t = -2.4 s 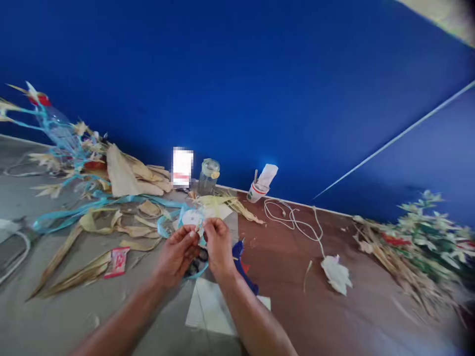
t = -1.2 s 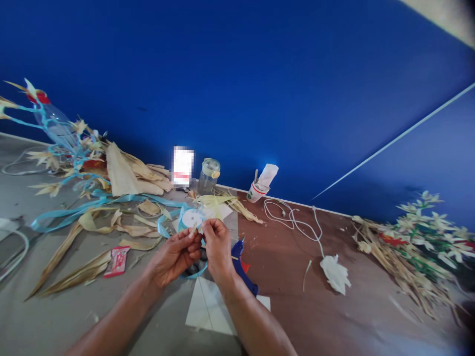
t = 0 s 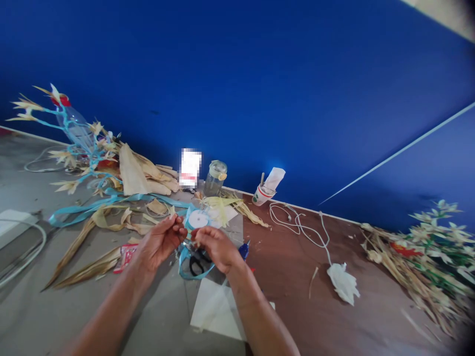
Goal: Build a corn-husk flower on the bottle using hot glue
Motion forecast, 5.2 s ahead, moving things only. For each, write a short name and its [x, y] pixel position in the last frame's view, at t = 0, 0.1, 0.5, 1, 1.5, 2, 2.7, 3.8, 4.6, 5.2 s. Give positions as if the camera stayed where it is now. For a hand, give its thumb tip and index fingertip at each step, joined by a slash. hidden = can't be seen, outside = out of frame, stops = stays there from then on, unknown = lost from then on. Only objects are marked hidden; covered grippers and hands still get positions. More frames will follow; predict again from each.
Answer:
wooden stick with corn-husk flower: [190, 237] [196, 236] [210, 232] [208, 234] [208, 234] [207, 234] [206, 234] [207, 238] [207, 246] [203, 246]
blue hot glue gun: [243, 253] [243, 253] [243, 253] [243, 253] [243, 253] [243, 253] [243, 253] [243, 253] [243, 253] [239, 267]
left hand: [179, 218]/[175, 218] [184, 219]/[181, 220] [206, 235]/[204, 234] [206, 237]/[203, 233] [208, 238]/[205, 234] [208, 237]/[206, 235] [207, 237]/[204, 237] [206, 232]/[202, 236] [200, 228]/[196, 229] [192, 224]/[189, 225]
right hand: [196, 234]/[198, 238] [214, 220]/[213, 225] [212, 223]/[212, 228] [211, 223]/[211, 227] [210, 225]/[210, 229] [210, 224]/[209, 229] [209, 224]/[209, 229] [212, 220]/[210, 226] [228, 220]/[225, 222] [243, 282]/[243, 262]

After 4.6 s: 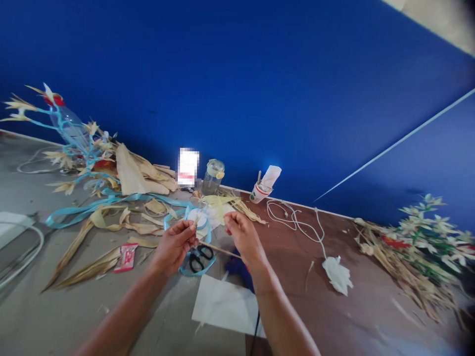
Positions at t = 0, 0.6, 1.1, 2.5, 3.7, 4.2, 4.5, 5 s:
wooden stick with corn-husk flower: [206, 243] [203, 244] [202, 238] [195, 232] stops
blue hot glue gun: [238, 268] [238, 262] hidden [215, 243] [217, 243] stops
left hand: [199, 226]/[195, 228] [192, 223]/[188, 224] [191, 224]/[187, 223] [196, 226]/[190, 225] stops
right hand: [226, 218]/[224, 220] [242, 278]/[241, 259] unknown

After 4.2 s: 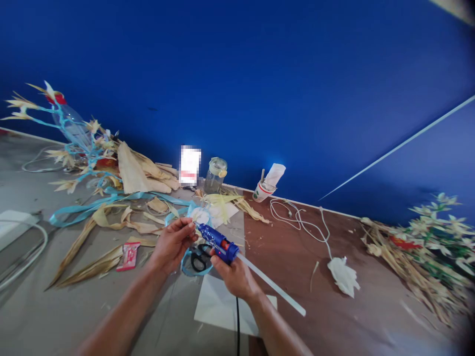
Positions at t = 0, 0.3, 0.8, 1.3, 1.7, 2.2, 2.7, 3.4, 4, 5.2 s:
wooden stick with corn-husk flower: [197, 231] [198, 232] [199, 232] [203, 236] [203, 237] [205, 238] [196, 228] [198, 228] stops
blue hot glue gun: [219, 243] [221, 243] [221, 243] [227, 242] [235, 253] [223, 266] stops
left hand: [197, 224]/[193, 223] [197, 224]/[193, 223] [197, 224]/[193, 224] [194, 222]/[192, 221] [192, 223]/[190, 221] [194, 225]/[193, 223] [198, 224]/[194, 223] [199, 227]/[195, 225] [202, 228]/[194, 227] [203, 231]/[201, 236]
right hand: [212, 255]/[210, 254] [213, 253]/[211, 253] [214, 253]/[212, 253] [222, 255]/[225, 250] [240, 268]/[237, 258] [226, 242]/[219, 239] [198, 225]/[199, 226] [199, 225]/[201, 227] [201, 228]/[201, 230] [201, 227]/[204, 229]

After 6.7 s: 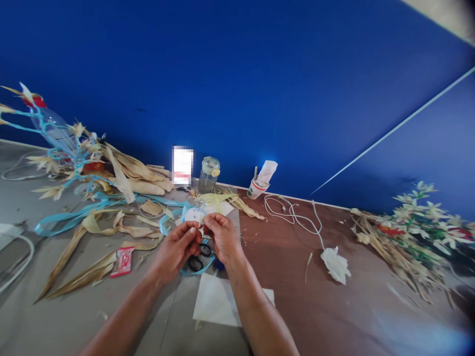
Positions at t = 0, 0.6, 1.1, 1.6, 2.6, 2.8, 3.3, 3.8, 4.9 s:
wooden stick with corn-husk flower: [201, 228] [201, 231] [201, 230] [200, 232] [198, 231] [201, 232] [202, 239] stops
blue hot glue gun: [220, 263] [220, 263] [220, 263] [220, 263] [220, 263] [220, 263] [229, 259] [230, 255] [219, 265]
left hand: [199, 228]/[200, 227] [200, 226]/[199, 229] [200, 228]/[199, 231] [197, 228]/[197, 231] [196, 228]/[194, 229] [194, 227]/[193, 228] stops
right hand: [204, 218]/[205, 223] [203, 222]/[205, 224] [207, 223]/[208, 224] [212, 217]/[210, 224] [204, 224]/[208, 226] [213, 215]/[213, 224] [236, 277]/[238, 254] [240, 270]/[235, 252] [225, 245]/[221, 238]

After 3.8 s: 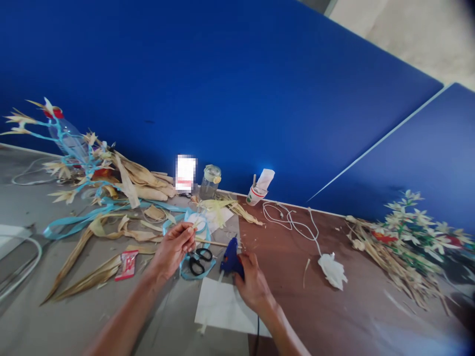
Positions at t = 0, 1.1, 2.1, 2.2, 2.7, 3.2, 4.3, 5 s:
blue hot glue gun: [232, 259] [223, 264] [223, 264] [223, 264] [223, 262] [235, 254] [225, 250] [224, 250]
right hand: [240, 275]/[235, 257] [227, 249]/[222, 242] [207, 222]/[208, 227] [213, 221]/[213, 228] [228, 282]/[227, 260] [228, 278]/[230, 255] [221, 264]/[216, 258] [221, 267]/[216, 260]

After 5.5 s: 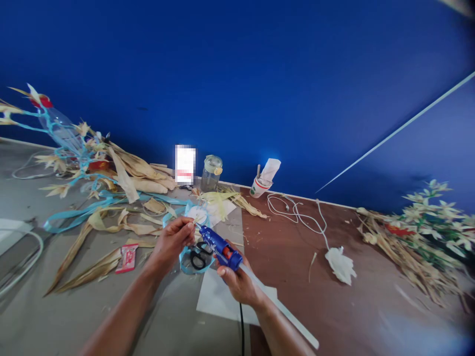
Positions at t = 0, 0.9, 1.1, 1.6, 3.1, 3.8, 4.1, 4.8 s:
blue hot glue gun: [222, 248] [220, 249] [219, 251] [222, 249] [222, 276] stops

